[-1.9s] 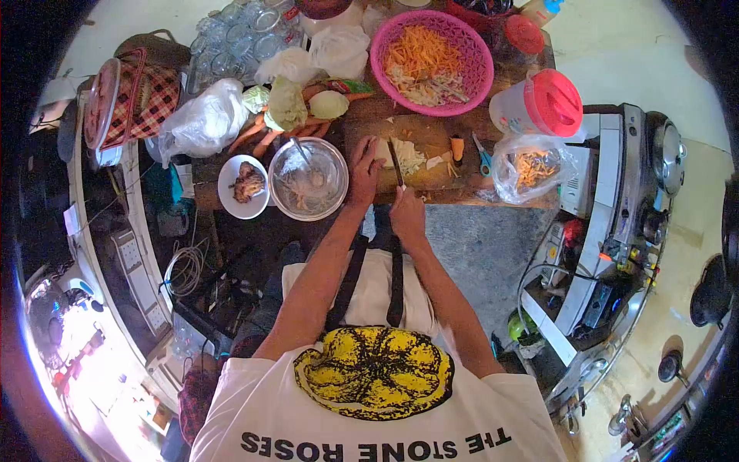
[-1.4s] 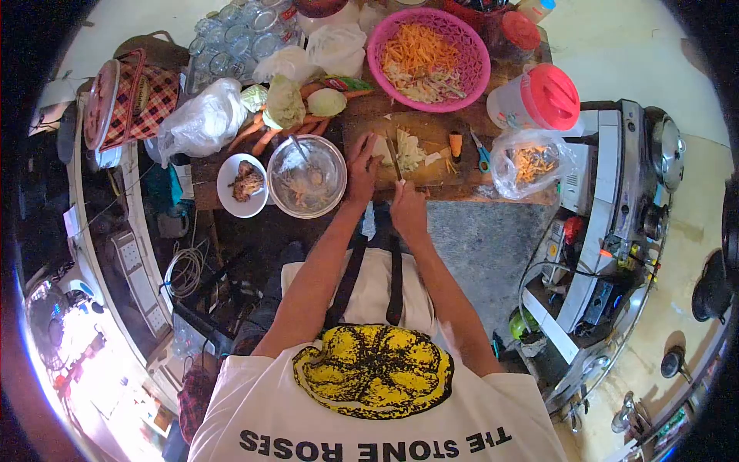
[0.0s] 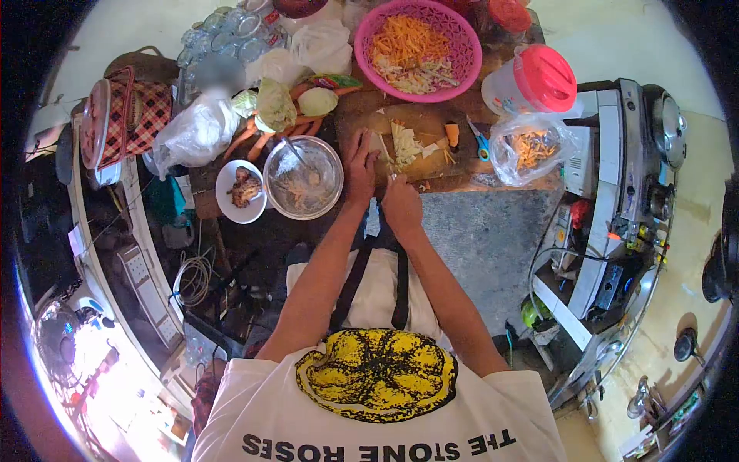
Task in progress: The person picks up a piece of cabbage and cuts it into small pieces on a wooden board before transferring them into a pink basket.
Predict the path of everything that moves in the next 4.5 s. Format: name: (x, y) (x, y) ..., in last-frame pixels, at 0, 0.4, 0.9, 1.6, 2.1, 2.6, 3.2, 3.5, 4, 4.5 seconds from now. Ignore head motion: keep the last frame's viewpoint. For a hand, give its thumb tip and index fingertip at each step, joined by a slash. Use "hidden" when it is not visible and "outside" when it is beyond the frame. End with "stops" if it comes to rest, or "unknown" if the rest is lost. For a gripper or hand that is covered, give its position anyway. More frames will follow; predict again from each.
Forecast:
kitchen knife: (388, 159) (386, 158) (389, 162) (392, 159) (403, 151) (387, 158) (385, 157) (386, 155) (388, 160) (394, 159)

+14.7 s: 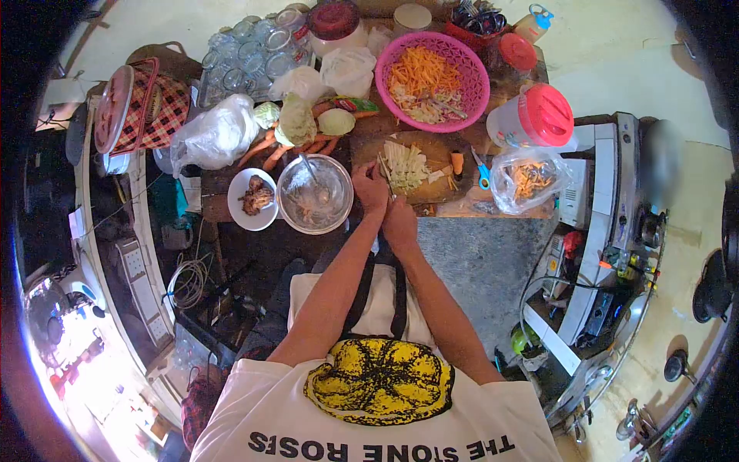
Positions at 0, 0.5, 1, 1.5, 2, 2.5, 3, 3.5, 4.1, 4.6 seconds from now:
kitchen knife: (388, 181) (390, 184) (390, 181) (387, 183) (388, 182) (400, 182) (410, 181) (442, 184) (422, 179) (435, 185)
pale cabbage piece: (380, 167) (381, 168) (379, 168) (380, 169) (381, 168) (384, 164) (387, 164) (386, 159) (398, 154) (406, 150)
left hand: (377, 167)/(375, 163) (377, 166)/(374, 162) (379, 165)/(375, 163) (378, 167)/(374, 164) (379, 165)/(375, 165) (376, 161)/(374, 162) (395, 171)/(384, 158) (387, 166)/(378, 155) (409, 159)/(385, 144) (417, 163)/(397, 137)
right hand: (388, 202)/(393, 205) (392, 203)/(395, 205) (392, 199)/(398, 206) (389, 201)/(395, 205) (386, 200)/(392, 208) (403, 202)/(405, 207) (412, 201)/(417, 206) (437, 196)/(442, 203) (419, 194)/(421, 204) (433, 199)/(432, 208)

